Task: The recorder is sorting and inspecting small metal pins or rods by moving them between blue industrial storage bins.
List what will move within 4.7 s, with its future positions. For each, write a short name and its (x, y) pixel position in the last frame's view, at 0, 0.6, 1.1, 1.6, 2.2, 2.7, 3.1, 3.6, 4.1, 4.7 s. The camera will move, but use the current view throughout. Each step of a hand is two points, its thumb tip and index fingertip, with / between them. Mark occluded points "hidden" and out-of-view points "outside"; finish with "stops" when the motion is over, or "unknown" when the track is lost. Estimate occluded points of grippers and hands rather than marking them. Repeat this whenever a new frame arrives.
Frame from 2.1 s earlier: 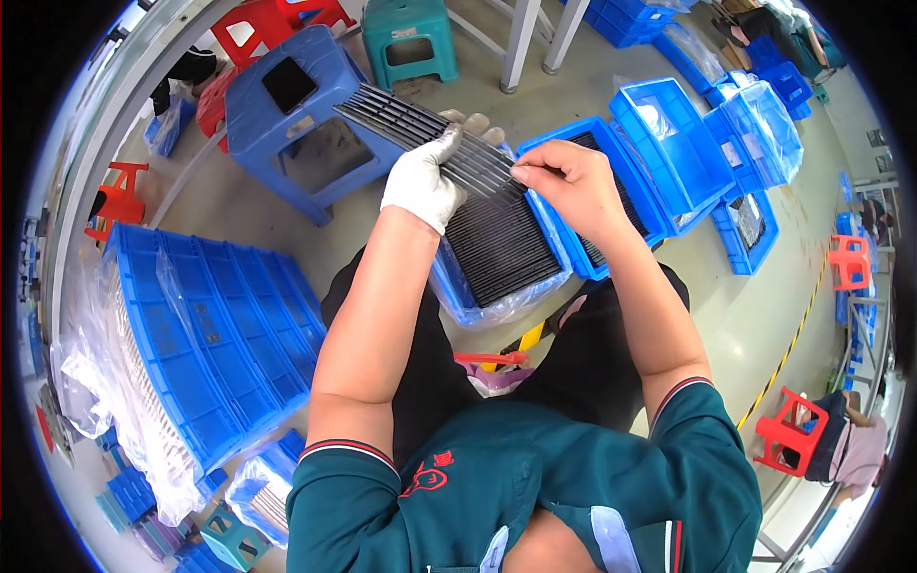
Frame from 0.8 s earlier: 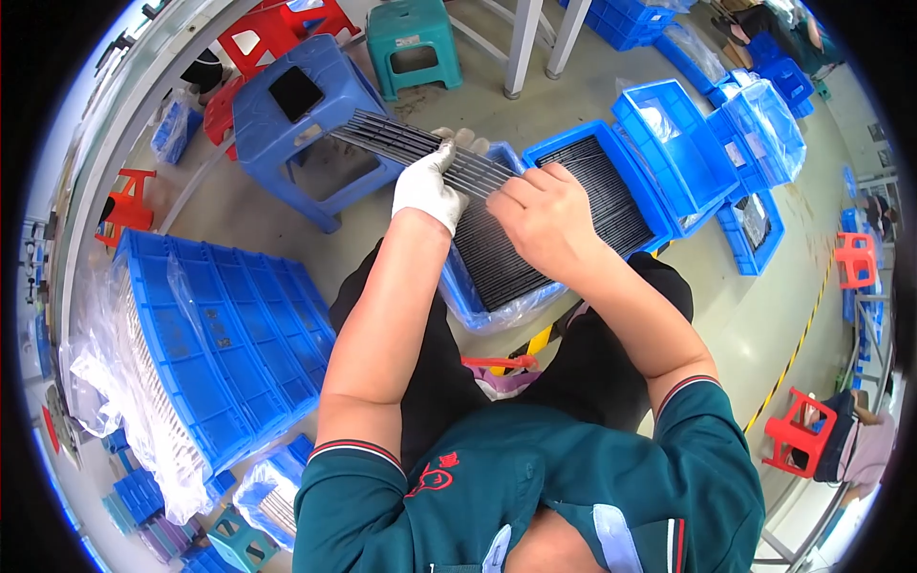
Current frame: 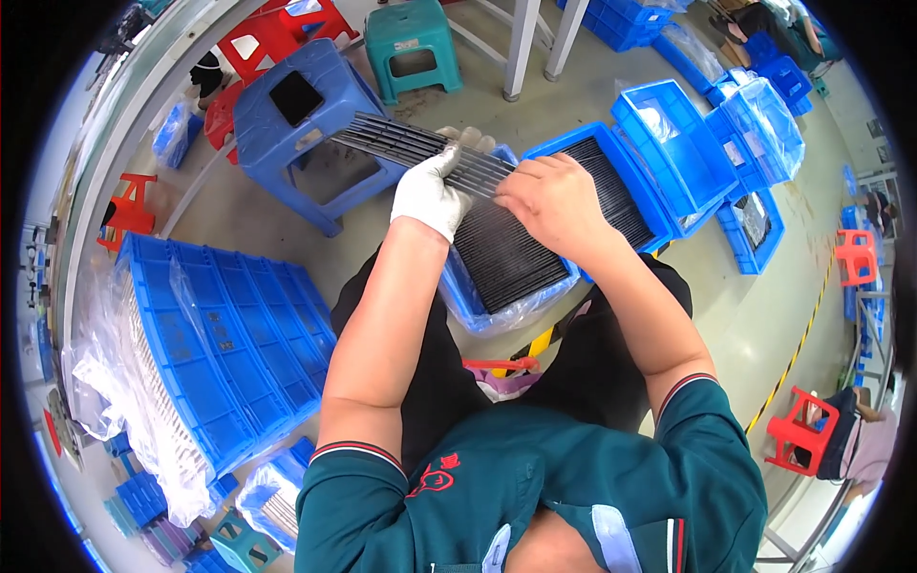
bunch of dark metal rods: (426, 155) (420, 151) (422, 149) (439, 170) (439, 253) (465, 195) hidden hidden hidden hidden
small metal pin: hidden (497, 195) (494, 197) (529, 163) (603, 159) (643, 195) (640, 196) (633, 200) (626, 202) (618, 200)
left hand: (450, 145)/(450, 133) (440, 144)/(440, 123) (444, 147)/(443, 124) (459, 163)/(462, 156) (461, 277)/(456, 276) (458, 189)/(455, 192) (471, 198)/(464, 181) (469, 187)/(463, 182) (441, 197)/(422, 198) (428, 194)/(418, 193)
right hand: (508, 200)/(507, 193) (512, 183)/(512, 181) (506, 194)/(505, 190) (536, 156)/(536, 156) (622, 170)/(624, 164) (656, 200)/(658, 189) (648, 203)/(651, 189) (641, 206)/(644, 192) (638, 205)/(640, 191) (625, 214)/(631, 193)

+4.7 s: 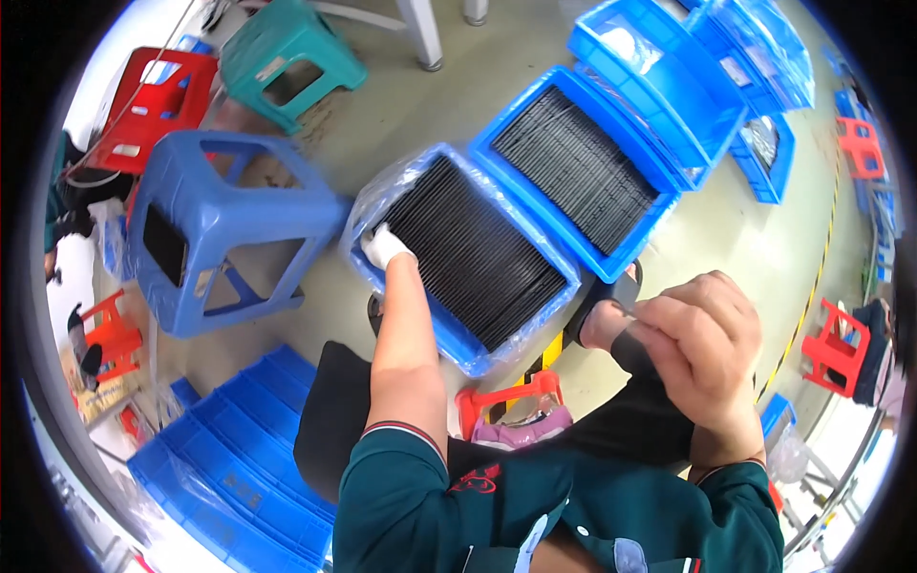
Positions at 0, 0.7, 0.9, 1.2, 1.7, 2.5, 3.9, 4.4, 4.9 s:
small metal pin: (628, 312) hidden hidden hidden hidden hidden (713, 253) (563, 204) (499, 259)
bunch of dark metal rods: hidden hidden hidden hidden (557, 139) (593, 167) (548, 235) (424, 298) (360, 317)
left hand: (382, 221)/(372, 221) (537, 162)/(524, 140) (531, 148)/(519, 124) (531, 138)/(517, 121) (552, 157)/(544, 147) (585, 169)/(576, 155) (546, 211)/(557, 180) (441, 312)/(408, 221) (348, 269)/(340, 220)
right hand: (639, 327)/(651, 309) (711, 371)/(716, 351) (722, 365)/(725, 345) (723, 356)/(727, 336) (719, 347)/(724, 333) (719, 347)/(726, 332) (715, 270)/(718, 258) (602, 194)/(580, 196) (554, 247)/(514, 230)

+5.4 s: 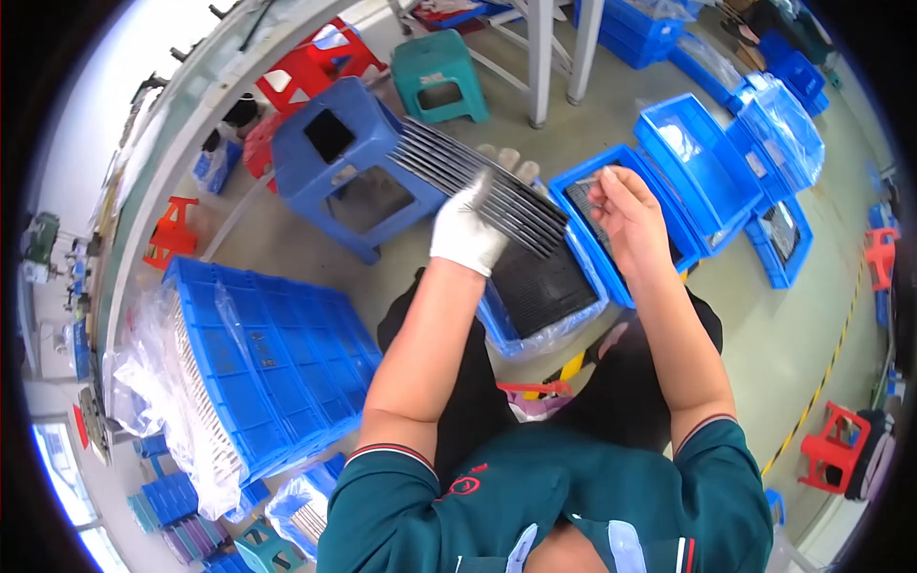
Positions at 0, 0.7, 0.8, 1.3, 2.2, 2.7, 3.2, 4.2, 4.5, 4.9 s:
small metal pin: (589, 180) (555, 210) (555, 211) (544, 226) (546, 228) (541, 226) (532, 237) (543, 219) (543, 218) (532, 231)
bunch of dark metal rods: (476, 186) (465, 200) (465, 198) (467, 197) (473, 198) (467, 196) stops
left hand: (485, 169)/(490, 150) (473, 178)/(473, 165) (475, 178)/(474, 167) (482, 182)/(482, 172) (485, 180)/(490, 175) (480, 179)/(481, 173) (479, 182)/(480, 173) (475, 176)/(474, 166) (467, 177)/(470, 162) unknown
right hand: (611, 173)/(603, 174) (558, 215)/(558, 206) (559, 216)/(559, 207) (553, 224)/(556, 216) (554, 227)/(556, 219) (549, 225)/(554, 220) (544, 235)/(548, 229) (547, 224)/(552, 218) (548, 224)/(551, 215) (540, 230)/(544, 222)

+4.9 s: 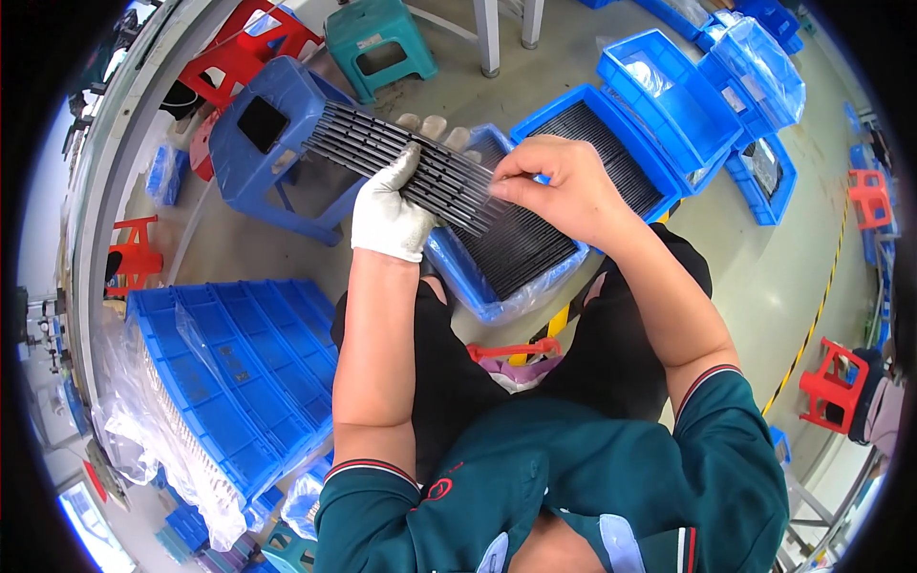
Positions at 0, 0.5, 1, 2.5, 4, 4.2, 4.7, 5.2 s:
small metal pin: (490, 192) (486, 197) hidden hidden hidden hidden (642, 168) (637, 165)
bunch of dark metal rods: (406, 165) (407, 166) (411, 167) (405, 160) (472, 241) (482, 268) (465, 196) hidden
right hand: (499, 190)/(503, 180) (499, 189)/(502, 181) (496, 206)/(496, 197) (479, 210)/(483, 203) (584, 152)/(587, 144) (615, 155)/(622, 147) (653, 177)/(660, 156) (644, 178)/(649, 154)

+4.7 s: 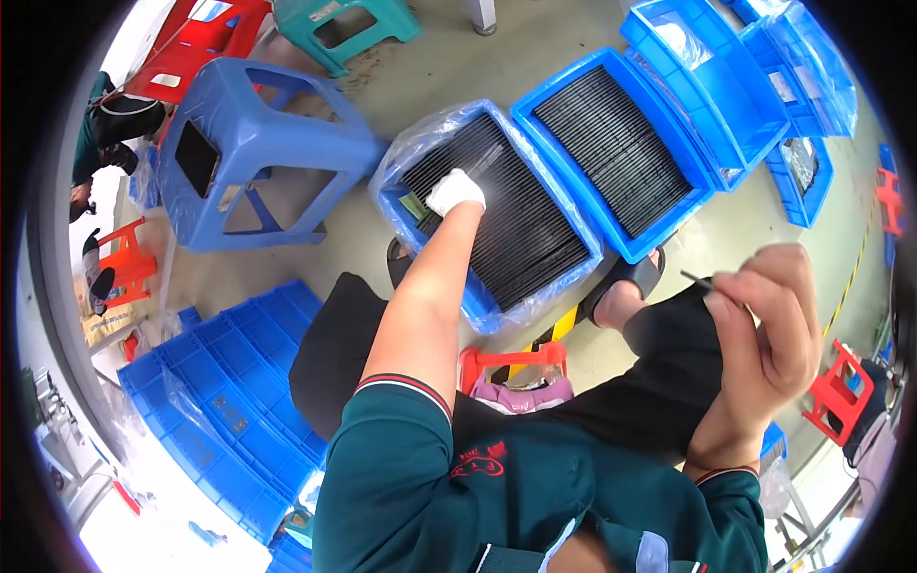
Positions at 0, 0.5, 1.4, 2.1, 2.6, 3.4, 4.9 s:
small metal pin: (698, 281) (690, 262) (650, 276) (637, 264) (628, 270) stops
left hand: (464, 183)/(460, 182) (471, 166)/(462, 146) (431, 160)/(411, 166) (476, 170)/(452, 146) (490, 172)/(458, 146) (490, 165)/(452, 141) (479, 174)/(472, 165)
right hand: (710, 296)/(730, 276) (695, 282)/(714, 258) (660, 291)/(676, 267) (643, 276)/(653, 251) (637, 281)/(648, 260) (635, 279)/(645, 262) (634, 284)/(642, 271)

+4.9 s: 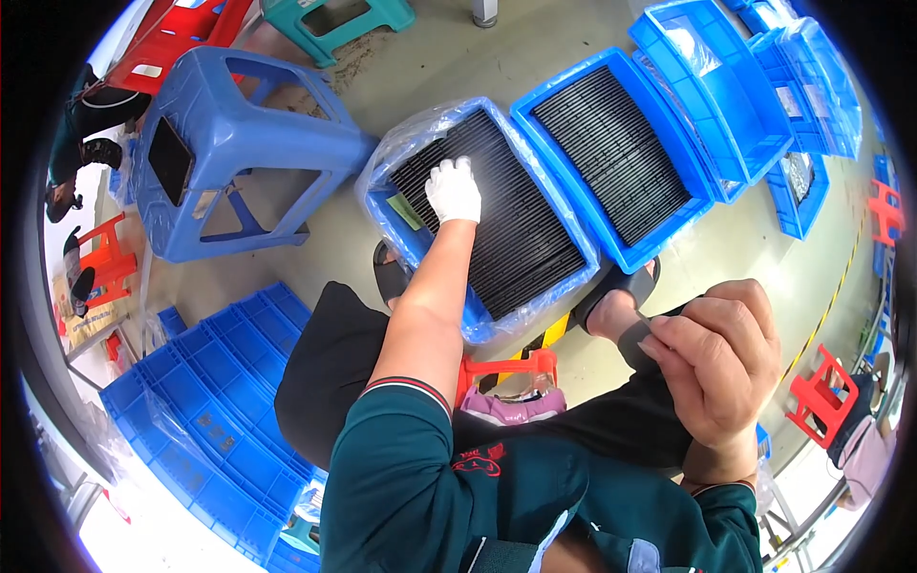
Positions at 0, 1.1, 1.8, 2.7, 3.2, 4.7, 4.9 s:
small metal pin: (646, 321) (646, 323) hidden hidden hidden (568, 312) (562, 334)
bunch of dark metal rods: hidden hidden hidden (594, 137) (610, 180) (345, 262) (336, 270)
left hand: (471, 175)/(463, 164) (463, 172)/(462, 171) (569, 138)/(564, 122) (600, 134)/(591, 124) (617, 174)/(629, 166) (299, 226)/(303, 169) (294, 236)/(293, 169)
right hand: (654, 328)/(667, 321) (650, 336)/(666, 317) (702, 405)/(711, 387) (742, 382)/(749, 359) (729, 382)/(735, 372) (614, 305)/(595, 280) (602, 332)/(588, 305)

